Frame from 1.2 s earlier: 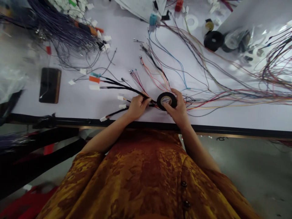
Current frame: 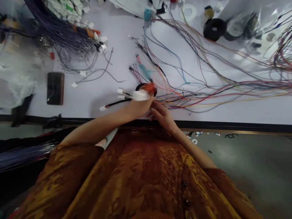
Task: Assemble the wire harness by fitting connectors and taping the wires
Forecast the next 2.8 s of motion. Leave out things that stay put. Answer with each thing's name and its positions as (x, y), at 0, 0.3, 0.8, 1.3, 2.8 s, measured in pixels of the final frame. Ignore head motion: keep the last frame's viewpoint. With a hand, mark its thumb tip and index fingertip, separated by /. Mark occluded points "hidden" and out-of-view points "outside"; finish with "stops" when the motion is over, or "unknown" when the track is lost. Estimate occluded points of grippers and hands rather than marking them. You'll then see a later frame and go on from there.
black tape roll: (146, 91) (144, 93) (155, 96) (154, 100) (219, 62)
multicolored wire harness with taped branches: (169, 102) (171, 100) (173, 99) (175, 101) (168, 101)
left hand: (153, 97)/(155, 96) (149, 107)/(152, 107) (145, 99)/(146, 100) (150, 99)/(148, 100) (138, 100)/(139, 100)
right hand: (152, 108)/(148, 100) (155, 97)/(146, 92) (156, 103)/(152, 97) (154, 103)/(153, 99) (148, 102)/(147, 102)

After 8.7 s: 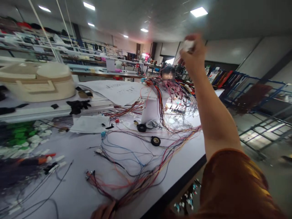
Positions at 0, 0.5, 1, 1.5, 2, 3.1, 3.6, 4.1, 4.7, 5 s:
red and black wire with white connector: (176, 97) (210, 169) (127, 200) outside (128, 194) (118, 200) (118, 192) (114, 204) (111, 207) (112, 210)

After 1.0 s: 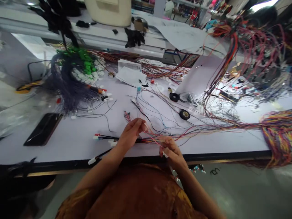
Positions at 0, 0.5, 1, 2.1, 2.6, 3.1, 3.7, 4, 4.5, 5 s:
red and black wire with white connector: (154, 139) (134, 140) (152, 137) (145, 137) (145, 133) (141, 137) (140, 138) (140, 140) (140, 140) (137, 138)
left hand: (142, 119)/(145, 123) (82, 117)/(95, 121) (121, 137)/(128, 137) (119, 134)/(122, 137) (121, 128)/(124, 127) (116, 126)/(119, 128) (109, 130)/(112, 130) (110, 132)/(112, 133) (114, 135)/(116, 132) (116, 135)/(117, 138)
right hand: (160, 150)/(158, 144) (165, 148)/(165, 152) (190, 128)/(191, 128) (131, 138)/(131, 142) (131, 127)/(130, 128) (126, 134)/(127, 138) (122, 135)/(119, 138) (122, 136)/(121, 139) (122, 136)/(123, 140) (144, 128)/(142, 127)

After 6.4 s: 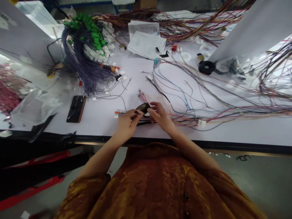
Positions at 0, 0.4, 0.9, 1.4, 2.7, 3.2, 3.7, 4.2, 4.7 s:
black tape roll: (143, 109) (151, 123) (148, 106) (145, 107) (146, 106) (146, 107) (147, 105) (147, 105) (152, 103)
red and black wire with white connector: (167, 120) (164, 119) (162, 114) (160, 113) (159, 117) (159, 118) (160, 118) (160, 117) (168, 114)
left hand: (143, 115)/(143, 116) (138, 107)/(138, 111) (133, 109)/(135, 113) (134, 108)/(135, 110) (145, 111)/(144, 118) (145, 114)/(145, 118) (143, 111)/(144, 114) (148, 112)/(147, 116) (153, 112)/(153, 114)
right hand: (145, 112)/(145, 109) (154, 125)/(155, 112) (150, 99)/(147, 100) (152, 109)/(152, 108) (148, 115)/(148, 119) (147, 116)/(148, 120) (148, 115)/(149, 119) (150, 114)/(150, 115) (156, 108)/(158, 112)

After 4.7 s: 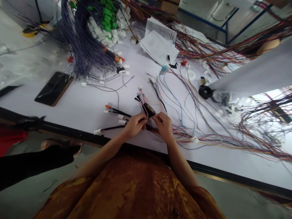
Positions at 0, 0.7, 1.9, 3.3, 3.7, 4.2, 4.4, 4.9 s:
black tape roll: (149, 110) (147, 109) (150, 105) (144, 105) stops
red and black wire with white connector: (163, 127) (162, 129) (164, 129) (154, 127) stops
left hand: (148, 120)/(148, 122) (146, 118)/(145, 120) (147, 124)/(146, 127) (133, 98)/(132, 102) (134, 98)/(135, 99) (132, 100)/(133, 100) (132, 101)/(136, 99) (132, 100)/(131, 105)
right hand: (153, 117)/(153, 121) (152, 126)/(151, 129) (149, 109)/(148, 115) (138, 108)/(133, 114) (137, 110)/(133, 116) stops

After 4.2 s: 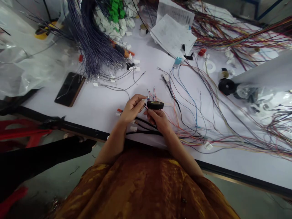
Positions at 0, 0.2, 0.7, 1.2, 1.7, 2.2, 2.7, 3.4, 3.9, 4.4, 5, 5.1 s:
black tape roll: (155, 105) (155, 105) (155, 105) (153, 104) (152, 105) (152, 105) (145, 111) (146, 112) (146, 111) (155, 129) (157, 109) (164, 115)
red and black wire with white connector: (169, 130) (169, 130) (169, 131) (167, 130) (167, 130) (167, 131) (163, 132) (166, 132) (169, 132) (169, 133) (173, 135) (170, 132)
left hand: (145, 101)/(146, 100) (146, 102)/(149, 100) (145, 102)/(144, 105) (144, 102)/(142, 106) (143, 102)/(141, 106) (142, 102)/(139, 107) (129, 113)/(128, 117) (142, 118)/(139, 121) (145, 118)/(143, 119) (145, 115)/(145, 117) (148, 122)/(145, 125) (144, 116)/(141, 120)
right hand: (148, 109)/(145, 115) (148, 110)/(145, 115) (148, 110)/(146, 116) (147, 111)/(143, 115) (148, 114)/(146, 118) (148, 114)/(145, 119) (145, 122)/(143, 125) (152, 119)/(153, 120) (148, 110)/(150, 109) (153, 134)/(154, 117) (158, 109)/(155, 105) (160, 119)/(159, 108)

